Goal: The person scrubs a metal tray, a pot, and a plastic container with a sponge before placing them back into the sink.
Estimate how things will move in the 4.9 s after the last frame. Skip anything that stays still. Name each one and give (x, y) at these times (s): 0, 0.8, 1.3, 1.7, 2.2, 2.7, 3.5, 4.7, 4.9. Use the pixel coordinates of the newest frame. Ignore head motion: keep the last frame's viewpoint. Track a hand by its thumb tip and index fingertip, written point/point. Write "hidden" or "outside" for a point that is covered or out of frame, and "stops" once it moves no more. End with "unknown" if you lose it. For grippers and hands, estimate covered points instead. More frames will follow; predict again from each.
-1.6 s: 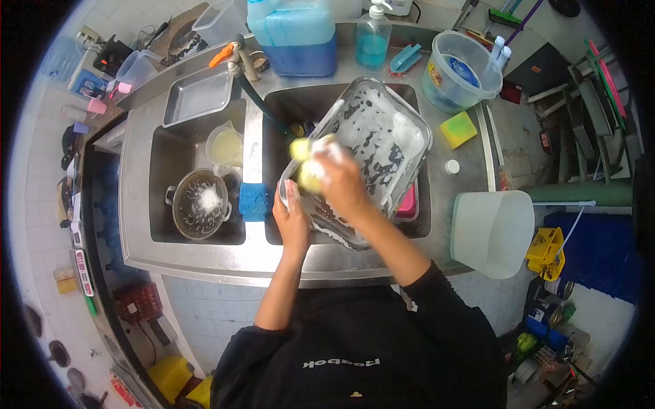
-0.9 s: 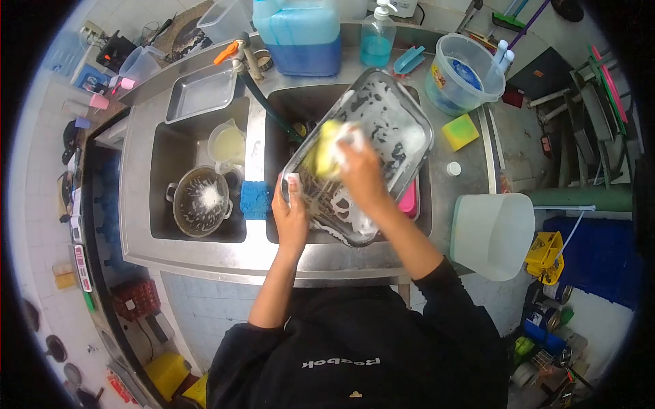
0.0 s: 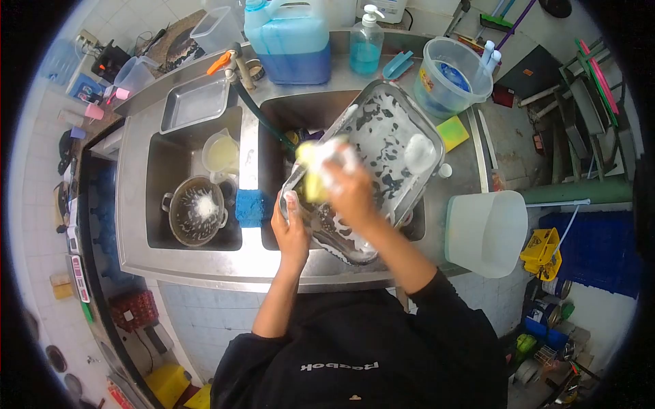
deep rectangular metal tray: (368, 170) (369, 174) (371, 172) (374, 186) (351, 185) (364, 167) (367, 166) (365, 163) (367, 141)
soapy yellow sponge: (315, 169) (323, 173) (304, 162) (329, 140) (388, 104) (302, 172) (340, 135) (364, 118) (303, 182)
left hand: (291, 196)/(295, 188) (299, 194)/(300, 182) (304, 185)/(305, 171) (311, 185)/(311, 176) (293, 186)/(299, 179) (294, 183)/(307, 175) (321, 203)/(307, 169) (319, 209)/(306, 181) (320, 201)/(312, 175)
right hand: (324, 174)/(320, 160) (337, 172)/(332, 159) (312, 187)/(300, 168) (321, 147)/(325, 138) (396, 85)/(397, 85) (317, 194)/(307, 172) (337, 146)/(351, 120) (365, 117)/(371, 96) (317, 191)/(302, 172)

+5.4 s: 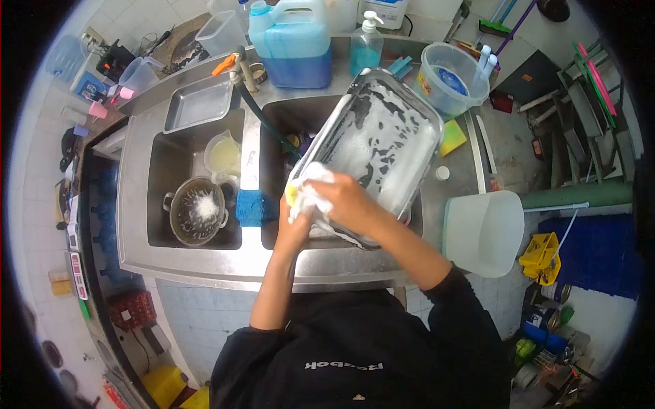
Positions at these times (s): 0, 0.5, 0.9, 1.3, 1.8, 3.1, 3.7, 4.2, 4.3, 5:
deep rectangular metal tray: (370, 156) (377, 160) (371, 158) (368, 161) (370, 161) (369, 167) (348, 150) (324, 146) (327, 149) (335, 158)
soapy yellow sponge: (302, 190) (325, 172) (322, 171) (319, 171) (323, 177) (373, 97) (320, 146) (318, 182) (323, 169) (349, 115)
left hand: (311, 204)/(308, 180) (314, 197)/(309, 171) (313, 198)/(307, 173) (314, 199)/(308, 174) (318, 201)/(316, 175) (323, 220)/(315, 193) (305, 211)/(302, 198) (293, 193)/(294, 189) (292, 191)/(295, 189) (297, 198)/(298, 192)
right hand: (318, 198)/(305, 180) (337, 183)/(326, 167) (333, 186)/(323, 168) (327, 176)/(322, 159) (330, 180)/(326, 166) (373, 90)/(381, 82) (333, 164)/(320, 154) (336, 195)/(321, 179) (341, 182)/(329, 167) (344, 134)/(342, 120)

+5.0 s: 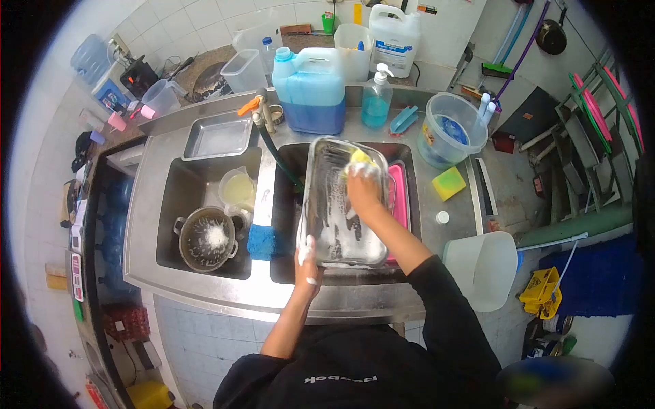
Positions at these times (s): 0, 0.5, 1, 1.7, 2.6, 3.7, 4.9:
deep rectangular metal tray: (345, 202) (339, 187) (334, 185) (323, 187) (318, 187) (328, 183) (332, 176)
soapy yellow sponge: (359, 164) (332, 229) (337, 235) (351, 234) (348, 228) (397, 176) (387, 200)
left hand: (309, 237)/(310, 231) (313, 221)/(317, 219) (305, 222)/(304, 217) (289, 221)/(295, 216) (300, 237)/(307, 236) (297, 235)/(301, 232) (312, 232)/(318, 223)
right hand: (354, 181)/(352, 167) (335, 246)/(332, 224) (342, 253)/(330, 239) (358, 253)/(348, 245) (354, 236)/(349, 227) (401, 192)/(395, 178) (386, 222)/(383, 200)

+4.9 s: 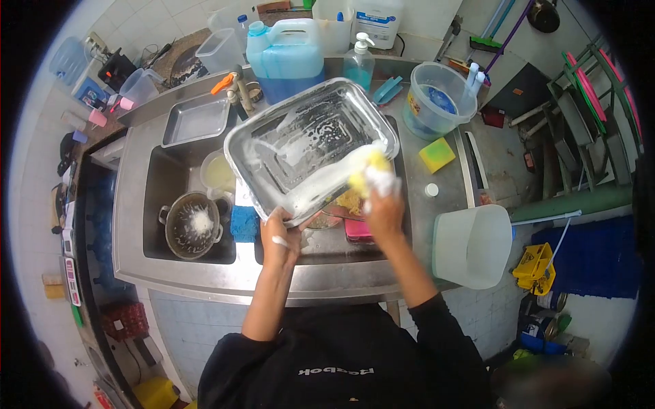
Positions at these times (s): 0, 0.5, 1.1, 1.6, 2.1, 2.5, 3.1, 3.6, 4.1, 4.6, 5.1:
deep rectangular metal tray: (309, 149) (316, 142) (323, 141) (320, 148) (321, 147) (317, 147) (317, 145) (307, 149) (308, 145) (321, 158) (312, 153)
soapy yellow sponge: (370, 173) (374, 173) (338, 204) (372, 179) (339, 203) (361, 192) (371, 188) (365, 175) (336, 203) (359, 182) (354, 186)
left hand: (290, 210)/(297, 200) (295, 210)/(301, 202) (298, 213)/(304, 212) (300, 212)/(306, 209) (300, 212)/(305, 204) (302, 212)/(306, 202) (298, 214)/(298, 203) (294, 209)/(297, 201) (291, 210)/(289, 199) (292, 215)/(283, 197) (289, 207)/(284, 192)
right hand: (370, 196)/(366, 173) (363, 201)/(365, 183) (340, 225)/(336, 210) (366, 207)/(368, 184) (343, 221)/(344, 212) (361, 212)/(359, 203) (368, 205)/(367, 187) (363, 193)/(362, 176) (343, 217)/(338, 203) (361, 204)/(357, 187) (353, 208)/(354, 192)

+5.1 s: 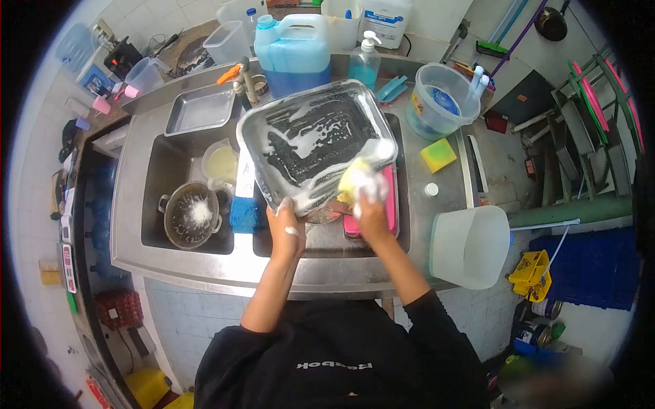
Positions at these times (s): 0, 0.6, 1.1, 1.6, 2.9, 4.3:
deep rectangular metal tray: (315, 145) (321, 146) (301, 147) (301, 141) (300, 136) (285, 113)
soapy yellow sponge: (355, 180) (314, 201) (333, 189) (332, 184) (342, 171) (303, 183)
left hand: (290, 197)/(286, 182) (293, 201)/(283, 184) (276, 204)/(285, 197) (278, 200)/(288, 193) (260, 187)/(269, 183) (272, 155)/(264, 147)
right hand: (353, 202)/(354, 186) (323, 221)/(313, 202) (337, 207)/(333, 196) (334, 206)/(331, 191) (351, 179)/(339, 169) (304, 204)/(289, 190)

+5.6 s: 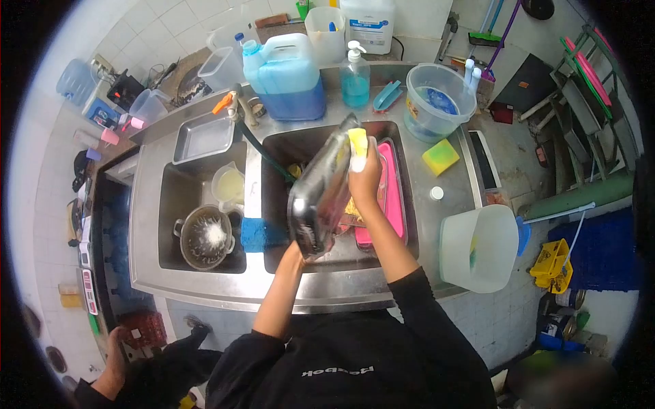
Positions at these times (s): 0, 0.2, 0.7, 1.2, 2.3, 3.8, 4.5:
deep rectangular metal tray: (323, 186) (321, 178) (321, 179) (295, 182) (319, 183) (280, 190) (195, 249)
soapy yellow sponge: (357, 144) (298, 196) (305, 224) (328, 199) (308, 204) (299, 217) (326, 243)
left hand: (322, 210)/(338, 216) (317, 211)/(334, 212) (314, 212)/(324, 214) (318, 207)/(331, 222) (335, 192)/(347, 202) (295, 222)/(308, 229) (182, 278)/(183, 275)
right hand: (350, 152)/(359, 139) (292, 217)/(292, 191) (305, 226)/(297, 218) (326, 207)/(324, 196) (301, 211)/(306, 198) (299, 224)/(306, 211) (315, 234)/(319, 234)

